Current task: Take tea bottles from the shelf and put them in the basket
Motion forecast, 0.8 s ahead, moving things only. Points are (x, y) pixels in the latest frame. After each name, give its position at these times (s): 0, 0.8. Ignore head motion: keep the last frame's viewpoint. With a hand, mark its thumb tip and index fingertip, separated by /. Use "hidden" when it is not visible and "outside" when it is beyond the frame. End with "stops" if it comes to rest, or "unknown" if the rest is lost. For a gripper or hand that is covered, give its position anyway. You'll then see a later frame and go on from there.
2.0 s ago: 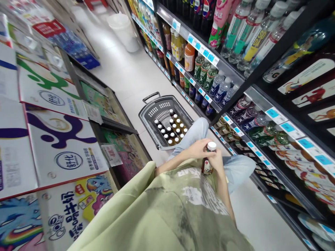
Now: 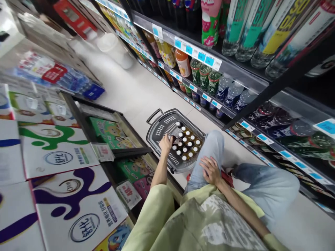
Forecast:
left hand: (172, 136)/(168, 136) (178, 139)/(176, 138)

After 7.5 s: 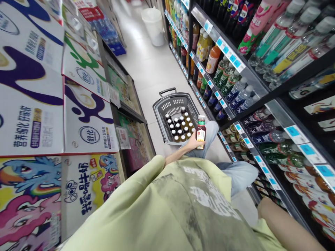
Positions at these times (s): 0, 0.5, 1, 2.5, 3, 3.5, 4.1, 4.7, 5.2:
small dark tea bottle with white cap: hidden (201, 134) (209, 147) (219, 149) (215, 151) (194, 147) (187, 149) (168, 119) (175, 109)

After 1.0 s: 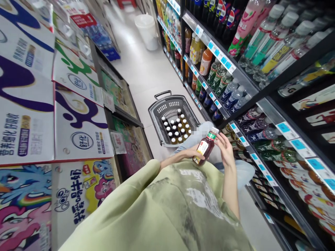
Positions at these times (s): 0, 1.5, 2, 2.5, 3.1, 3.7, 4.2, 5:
small dark tea bottle with white cap: (205, 147) (216, 149) (211, 151) (190, 149) (183, 151) (163, 122) (171, 112) (174, 115)
left hand: (205, 162)/(210, 154) (205, 146)/(212, 156) (207, 141)/(211, 143) (198, 151)/(197, 148) (179, 156)/(185, 151) (162, 123)/(163, 121) (172, 114)/(171, 110) (176, 117)/(176, 116)
right hand: (218, 140)/(219, 134) (230, 139)/(229, 139) (212, 142)/(216, 142) (188, 151)/(193, 145) (179, 155)/(184, 146) (190, 140)/(187, 141) (191, 143)/(186, 139) (188, 145)/(184, 141)

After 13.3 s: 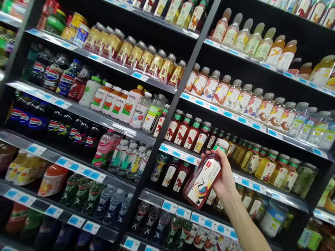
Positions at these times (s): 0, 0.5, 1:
large dark red tea bottle with bird label: (206, 176) (196, 216) outside
right hand: (215, 148)/(211, 152) (204, 189)/(198, 189) (170, 250)/outside

